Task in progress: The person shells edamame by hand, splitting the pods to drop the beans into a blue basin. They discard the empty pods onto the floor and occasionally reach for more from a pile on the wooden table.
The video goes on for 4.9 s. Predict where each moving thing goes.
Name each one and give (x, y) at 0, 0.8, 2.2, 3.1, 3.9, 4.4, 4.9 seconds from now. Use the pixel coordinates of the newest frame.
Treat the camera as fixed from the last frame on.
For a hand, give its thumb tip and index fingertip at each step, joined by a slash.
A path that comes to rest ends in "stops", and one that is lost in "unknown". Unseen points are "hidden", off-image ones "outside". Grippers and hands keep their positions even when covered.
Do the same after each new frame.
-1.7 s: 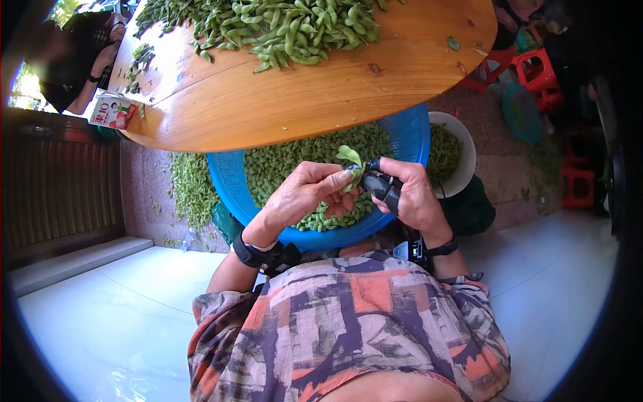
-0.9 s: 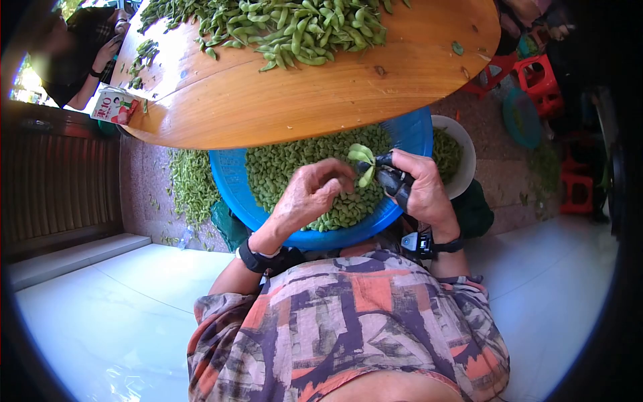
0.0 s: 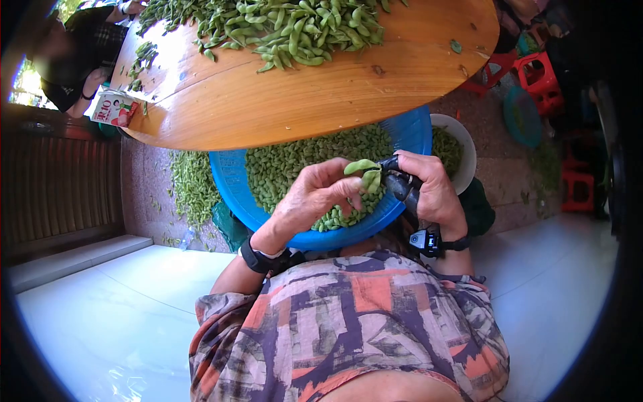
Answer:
green edamame pod: hidden hidden hidden (273, 77) (368, 157) (356, 165) (351, 165)
left hand: (361, 182)/(367, 180) (362, 180)/(359, 167) (258, 58)/(265, 50) (273, 78)/(269, 72) (368, 165)/(361, 161) (365, 167)/(356, 169) (346, 160)/(354, 172)
right hand: (393, 187)/(389, 174) (398, 187)/(391, 167) (472, 162)/(466, 134) (400, 150)/(393, 128) (387, 175)/(375, 154) (372, 177)/(363, 161) (365, 169)/(359, 158)

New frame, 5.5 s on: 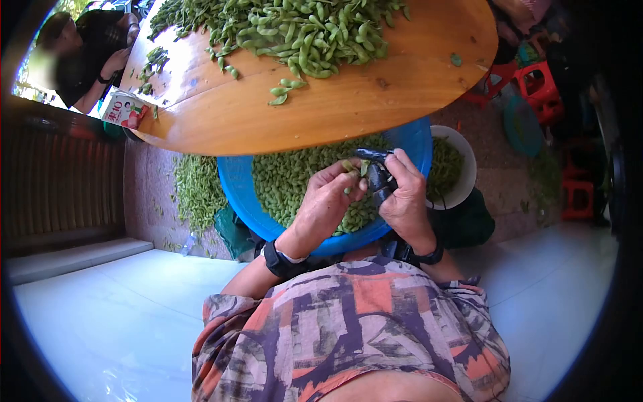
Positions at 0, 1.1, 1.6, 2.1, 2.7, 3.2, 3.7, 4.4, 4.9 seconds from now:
green edamame pod: (279, 90) (279, 90) (278, 84) (362, 153) (360, 172) (370, 170) hidden hidden hidden
green edamame pod: (292, 83) (292, 83) (292, 83) (292, 83) (292, 83) (292, 83) (296, 83) (373, 162) (375, 169)
left hand: (350, 172)/(360, 161) (317, 172)/(327, 164) (268, 90)/(271, 84) (353, 161)/(348, 155) (358, 175)/(355, 158) (346, 191)/(360, 162) (288, 85)/(291, 77) (366, 170)/(361, 167) (374, 182)/(370, 184)
right hand: (375, 177)/(374, 157) (499, 175)/(497, 152) (433, 149)/(420, 126) (380, 164)/(358, 150) (377, 182)/(366, 179) (388, 185)/(386, 175) (474, 178)/(470, 155) (391, 170)/(383, 174) (386, 174)/(377, 167)

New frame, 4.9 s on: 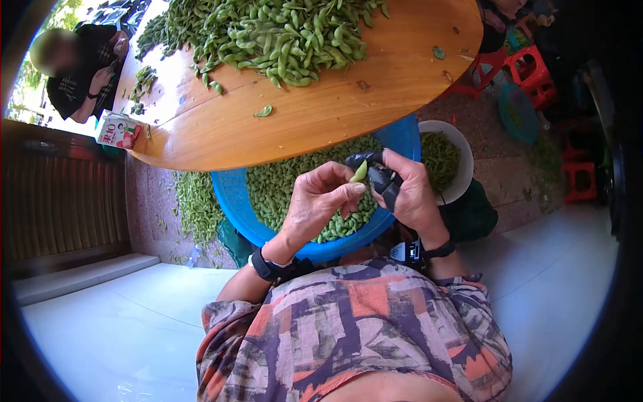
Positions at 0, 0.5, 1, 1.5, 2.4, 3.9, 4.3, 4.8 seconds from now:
green edamame pod: (360, 173) (355, 172) (358, 177) (360, 178) (358, 193) hidden hidden hidden
left hand: (360, 186)/(357, 188) (357, 181)/(348, 188) (361, 186)/(344, 191) (358, 188)/(354, 188) (355, 190)/(358, 196) (259, 82)/(268, 72) (348, 168)/(349, 166) (352, 178)/(344, 181)
right hand: (371, 177)/(362, 170) (375, 195)/(365, 188) (375, 201)/(365, 191) (372, 194)/(364, 191) (370, 186)/(359, 170) (465, 166)/(458, 142) (377, 174)/(359, 147) (371, 176)/(361, 177)

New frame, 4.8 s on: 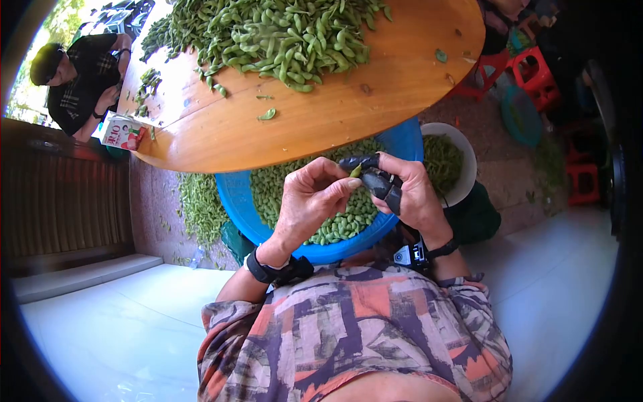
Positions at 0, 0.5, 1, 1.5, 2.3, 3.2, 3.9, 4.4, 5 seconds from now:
green edamame pod: (356, 173) (363, 188) (355, 177) (353, 184) (343, 180) (344, 199) (342, 191) hidden hidden
green edamame pod: (221, 90) (221, 90) (221, 90) (221, 90) (221, 90) (221, 90) (221, 90) (221, 92) (324, 139)
left hand: (354, 181)/(346, 184) (356, 190)/(357, 196) (351, 184)/(340, 179) (355, 188)/(351, 177) (340, 184)/(348, 178) (343, 200)/(345, 216) (336, 195)/(354, 190) (208, 95)/(216, 85) (322, 150)/(323, 144)
right hand: (373, 179)/(364, 180) (369, 188)/(357, 175) (366, 190)/(359, 191) (363, 197)/(361, 196) (360, 192)/(354, 182) (354, 196)/(338, 182) (357, 187)/(348, 169) (493, 164)/(491, 142) (382, 163)/(369, 145)

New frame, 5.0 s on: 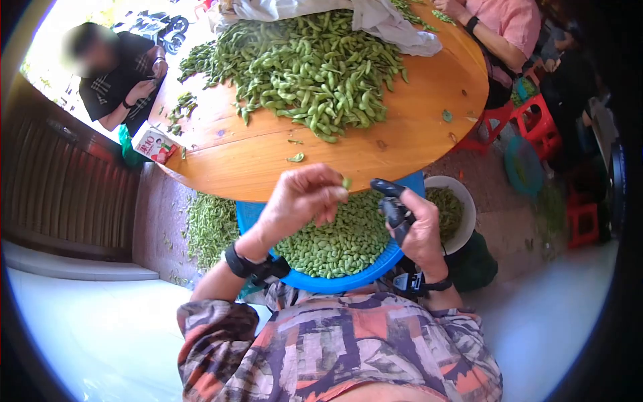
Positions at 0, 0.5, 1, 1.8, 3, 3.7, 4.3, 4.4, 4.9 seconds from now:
green edamame pod: (345, 184) (368, 217) (363, 223) (351, 209) (359, 227) (352, 224) (396, 209) (445, 190) hidden
green edamame pod: (246, 117) (246, 117) (246, 117) (246, 117) (246, 117) (246, 117) (246, 117) (246, 117) (294, 157)
left hand: (344, 193)/(345, 188) (365, 218)/(363, 219) (368, 226)/(365, 226) (349, 214)/(352, 219) (355, 227)/(351, 224) (351, 226)/(350, 233) (347, 254)/(357, 250) (333, 245)/(337, 241) (247, 117)/(239, 116)
right hand: (390, 207)/(381, 192) (382, 222)/(374, 213) (371, 229)/(368, 220) (376, 217)/(372, 205) (372, 224)/(360, 220) (366, 230)/(359, 222) (423, 207)/(407, 216) (460, 207)/(455, 196) (470, 218)/(466, 197)

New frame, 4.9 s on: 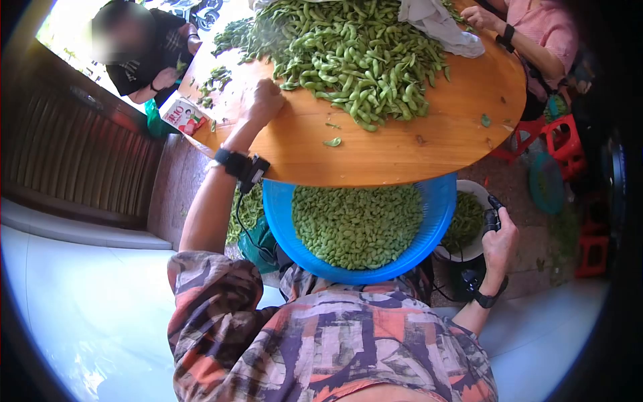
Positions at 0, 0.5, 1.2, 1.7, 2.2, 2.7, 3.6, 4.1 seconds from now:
green edamame pod: (331, 142) (385, 202) (391, 224) (387, 222) (377, 217) hidden hidden hidden
green edamame pod: hidden hidden hidden hidden hidden hidden (326, 126) (400, 199)
left hand: (284, 96)/(276, 94) (390, 210)/(382, 202) (390, 224)/(378, 219) (384, 223)/(385, 212) (374, 213)/(390, 205) (316, 173)/(331, 165) (316, 138)/(319, 133) (395, 204)/(393, 203)
right hand: (496, 228)/(494, 206) (406, 220)/(397, 203) (407, 227)/(402, 231) (404, 238)/(401, 224) (396, 233)/(392, 219) (501, 226)/(501, 208) (453, 210)/(445, 195) (410, 211)/(401, 209)

